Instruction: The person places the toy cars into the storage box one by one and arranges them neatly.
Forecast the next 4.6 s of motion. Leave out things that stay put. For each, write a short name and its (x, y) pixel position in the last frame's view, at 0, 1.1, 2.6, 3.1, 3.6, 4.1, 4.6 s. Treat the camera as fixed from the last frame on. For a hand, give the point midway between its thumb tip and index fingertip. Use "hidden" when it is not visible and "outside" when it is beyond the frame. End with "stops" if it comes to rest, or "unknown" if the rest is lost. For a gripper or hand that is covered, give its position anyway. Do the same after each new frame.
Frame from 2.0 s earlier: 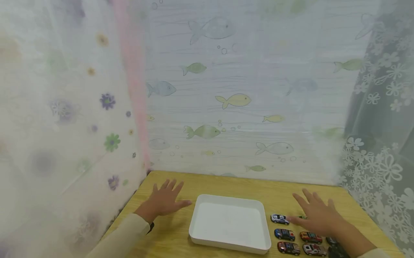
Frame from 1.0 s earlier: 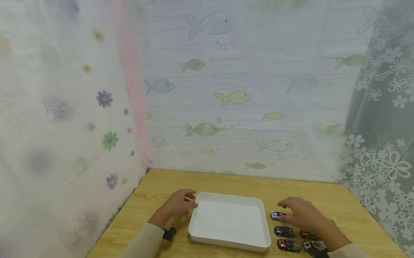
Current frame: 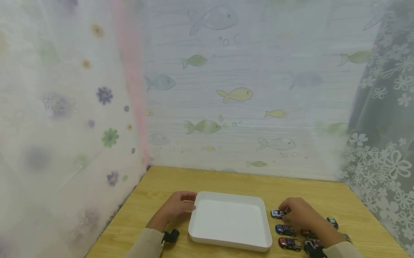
white and blue toy car: (279, 214) (276, 206) (238, 203) (226, 205) (218, 205) (210, 205) (208, 205)
right hand: (279, 215) (275, 209) (238, 204) (226, 206) (218, 206) (210, 207) (208, 207)

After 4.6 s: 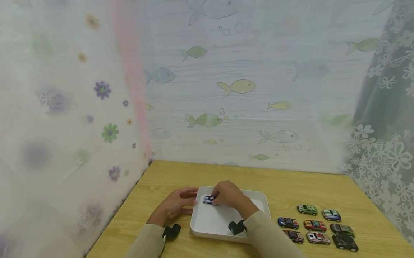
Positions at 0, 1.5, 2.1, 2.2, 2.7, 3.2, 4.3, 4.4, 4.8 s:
dark blue toy car: (289, 223) (289, 223) (289, 223) (289, 223) (289, 223) (289, 223) (280, 211) (278, 209) (269, 207)
right hand: (210, 201) (237, 196) (264, 200) (268, 201) (283, 212) (287, 222) (279, 213) (277, 211) (268, 208)

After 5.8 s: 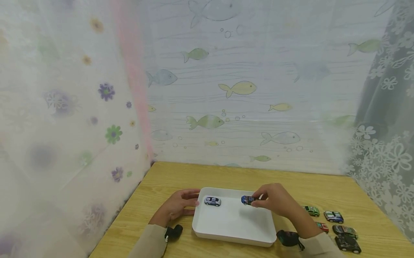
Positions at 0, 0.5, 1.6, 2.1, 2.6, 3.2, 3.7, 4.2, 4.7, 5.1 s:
dark blue toy car: (249, 201) (241, 202) (223, 209) (219, 213) (215, 212) stops
right hand: (249, 202) (240, 203) (224, 210) (220, 213) (217, 213) (213, 212) (213, 211) (226, 207) (249, 208) (276, 218)

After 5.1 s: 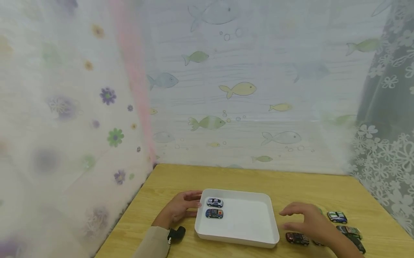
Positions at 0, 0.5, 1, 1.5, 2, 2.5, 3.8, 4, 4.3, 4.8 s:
red and black toy car: (297, 239) (297, 239) (296, 237) (295, 235) (291, 228) (280, 222) (257, 217) (253, 218) (249, 218) (239, 219)
right hand: (278, 219) (297, 235) (297, 240) (296, 238) (290, 231) (279, 225) (256, 219) (253, 219) (248, 220) (239, 221)

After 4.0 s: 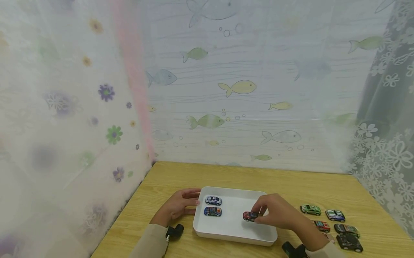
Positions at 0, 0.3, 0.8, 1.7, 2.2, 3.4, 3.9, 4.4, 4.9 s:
red and black toy car: (252, 216) (247, 217) (238, 218) (222, 223) (216, 224) (212, 225) stops
right hand: (251, 218) (247, 218) (238, 219) (222, 223) (217, 224) (212, 221) (225, 213) (252, 200) (287, 192)

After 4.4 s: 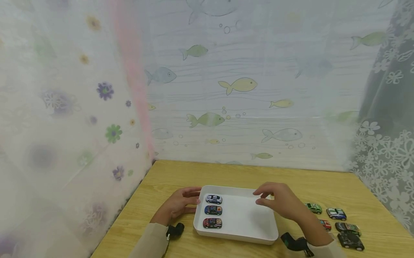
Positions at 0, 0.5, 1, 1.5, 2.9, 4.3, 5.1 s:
green and white toy car: (313, 208) (313, 208) (313, 208) (313, 208) (301, 207) (287, 197) (274, 193)
right hand: (252, 198) (288, 191) (303, 198) (307, 203) (299, 204) (286, 198) (274, 195)

